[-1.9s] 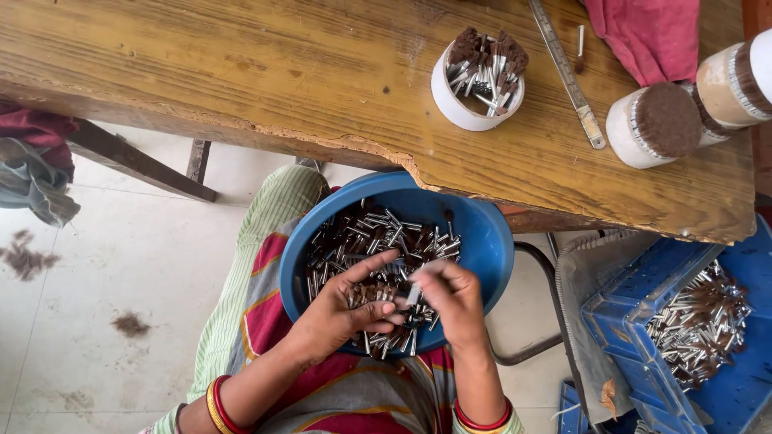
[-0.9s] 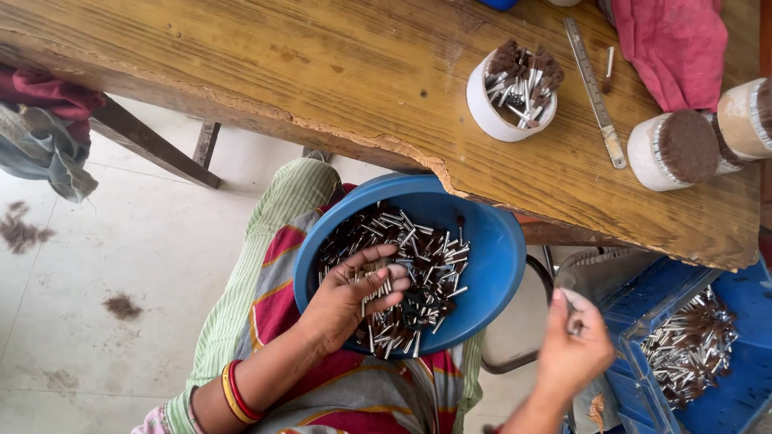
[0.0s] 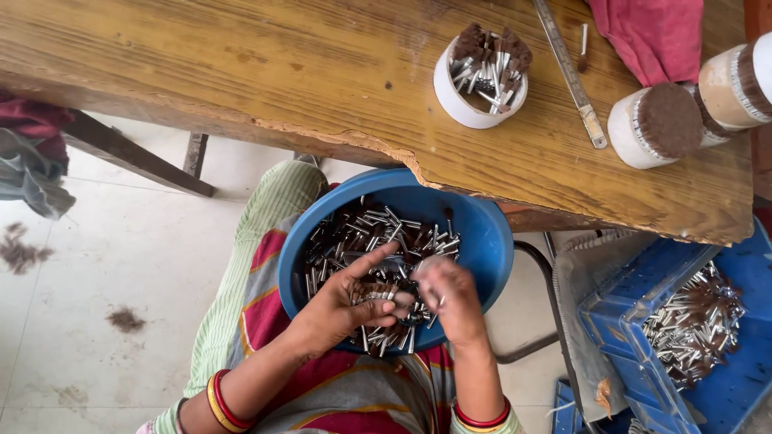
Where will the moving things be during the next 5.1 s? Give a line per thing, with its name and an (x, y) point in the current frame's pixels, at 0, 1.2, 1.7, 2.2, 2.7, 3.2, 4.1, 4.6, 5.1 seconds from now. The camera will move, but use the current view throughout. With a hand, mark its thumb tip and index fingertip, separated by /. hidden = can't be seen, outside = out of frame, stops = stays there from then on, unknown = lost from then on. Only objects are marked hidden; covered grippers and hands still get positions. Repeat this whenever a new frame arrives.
bunch of metal-ferrule brush tips: (378, 294) (370, 289) (349, 265) (361, 274) (371, 277) (373, 287) (372, 293) (363, 283) (364, 297)
left hand: (389, 307)/(393, 245) (380, 283)/(388, 246) (353, 254)/(351, 233) (372, 280)/(377, 239) (382, 282)/(393, 253) (387, 296)/(391, 255) (387, 302)/(392, 249) (372, 287)/(381, 264) (376, 293)/(388, 267)
right hand: (432, 270)/(420, 278) (425, 257)/(419, 270) (374, 264)/(362, 252) (416, 244)/(411, 239) (418, 278)/(418, 281) (410, 275)/(406, 272) (416, 275)/(414, 279) (446, 285)/(442, 293) (408, 324)/(408, 294)

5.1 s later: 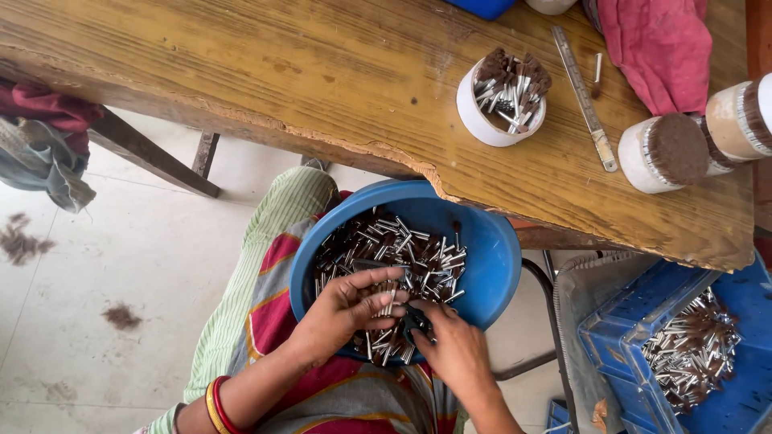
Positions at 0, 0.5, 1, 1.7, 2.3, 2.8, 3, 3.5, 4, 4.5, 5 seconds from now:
green-handled scissors: (413, 317) (439, 330) (441, 326) (434, 313) (434, 313) (426, 318) (450, 307) (437, 324) hidden hidden hidden
bunch of metal-ferrule brush tips: (375, 300) (378, 309) (383, 310) (394, 302) (376, 286) (385, 301) (378, 299) (385, 315) (398, 303) (394, 298) hidden
left hand: (388, 298)/(401, 272) (387, 319)/(412, 267) (394, 324)/(417, 267) (404, 314)/(412, 256) (380, 290)/(386, 265) (393, 299)/(408, 272) (390, 299)/(407, 279) (389, 328)/(415, 269) (400, 316)/(413, 258) (402, 310)/(413, 255) (357, 238)/(396, 225)
right hand: (415, 331)/(417, 301) (460, 371)/(450, 326) (458, 356)/(445, 321) (442, 286)/(435, 298) (456, 300)/(450, 306) (430, 336)/(430, 305) (460, 344)/(464, 307) (458, 366)/(439, 315) (425, 313)/(420, 288) (423, 285)/(418, 288) (445, 172)/(447, 162)

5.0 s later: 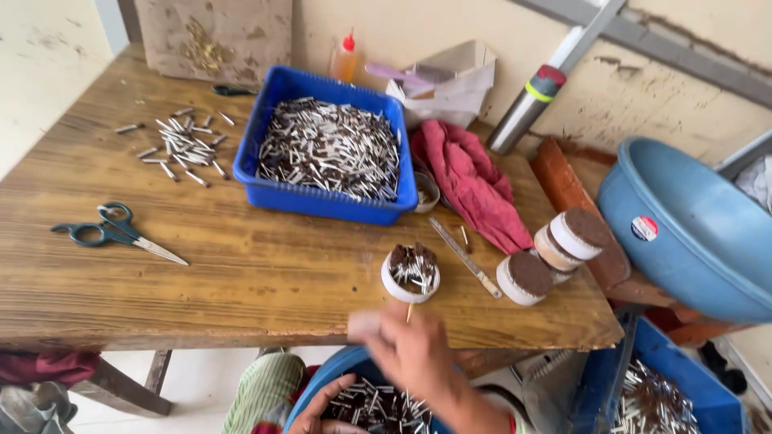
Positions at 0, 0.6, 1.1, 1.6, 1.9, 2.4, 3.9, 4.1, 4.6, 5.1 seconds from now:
bunch of metal-ferrule brush tips: (413, 266) (393, 272) (373, 262) (378, 264) (381, 265) (388, 268) (347, 262) (352, 269) (351, 260) (347, 256)
left hand: (314, 407)/(348, 384) (361, 244)/(361, 227) (335, 247)/(356, 266) unknown
right hand: (362, 331)/(360, 324) (392, 258)/(415, 278) (351, 279)/(364, 263) (323, 270)/(323, 269) (376, 268)/(380, 265) (358, 246)/(369, 249) (333, 285)/(324, 214) (337, 303)/(332, 210) (350, 279)/(333, 240) (342, 268)/(341, 255)

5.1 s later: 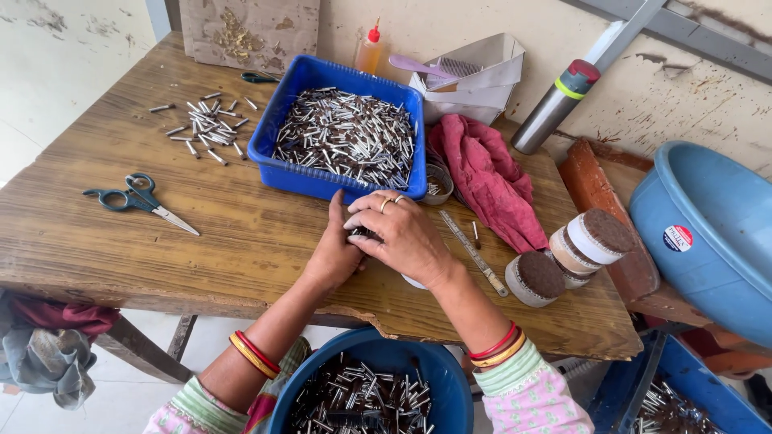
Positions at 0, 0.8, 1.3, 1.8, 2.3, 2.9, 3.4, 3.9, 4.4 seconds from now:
bunch of metal-ferrule brush tips: (361, 233) (364, 235) (353, 237) (330, 239) (383, 430) outside outside outside outside
left hand: (363, 242)/(340, 190) (370, 252)/(334, 189) (353, 212)/(368, 208) (324, 215)/(334, 206) (403, 428)/(403, 395) outside/(396, 420) outside/(397, 426) outside outside/(381, 405)
right hand: (353, 240)/(352, 227) (356, 235)/(345, 220) (375, 208)/(370, 193) (361, 223)/(358, 196) outside/(366, 387) outside outside outside outside

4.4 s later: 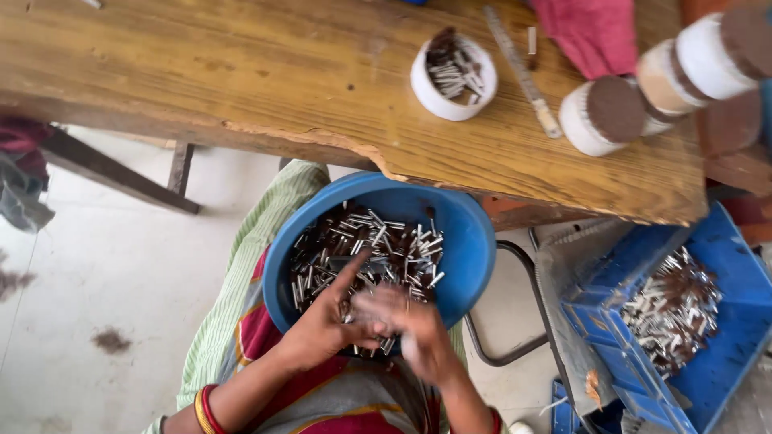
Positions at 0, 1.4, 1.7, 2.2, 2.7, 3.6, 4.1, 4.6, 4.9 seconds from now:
bunch of metal-ferrule brush tips: (357, 311) (354, 300) (352, 296) (349, 289) (354, 294) (348, 288) (351, 290) (351, 294) (349, 297)
left hand: (380, 325)/(370, 256) (375, 310)/(375, 254) (371, 309)/(375, 264) (370, 299)/(372, 256) (374, 304)/(376, 256) (366, 301)/(373, 259) (366, 301)/(371, 251) (369, 306)/(372, 245) (371, 305)/(377, 253)
right hand: (393, 351)/(363, 312) (389, 297)/(387, 294) (390, 277)/(389, 276) (380, 286)/(380, 288) (409, 270)/(399, 279) (378, 285)/(379, 287) (398, 272)/(391, 279) (393, 274)/(383, 274) (389, 278)/(384, 284)

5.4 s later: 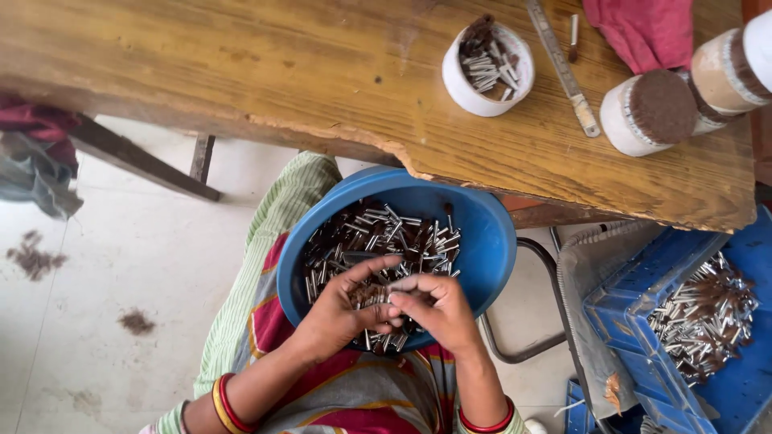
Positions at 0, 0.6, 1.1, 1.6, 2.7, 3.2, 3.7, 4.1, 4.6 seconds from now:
left hand: (392, 308)/(397, 259) (382, 300)/(395, 267) (377, 297)/(392, 266) (373, 309)/(391, 267) (393, 311)/(400, 254) (392, 314)/(399, 252) (387, 306)/(394, 259) (394, 315)/(402, 266) (385, 303)/(393, 271)
right hand: (406, 291)/(395, 292) (440, 282)/(435, 295) (413, 332)/(415, 298) (458, 358)/(449, 308) (429, 283)/(421, 290) (419, 283)/(409, 286) (410, 286)/(403, 289) (413, 293)/(401, 293) (411, 281)/(409, 280)

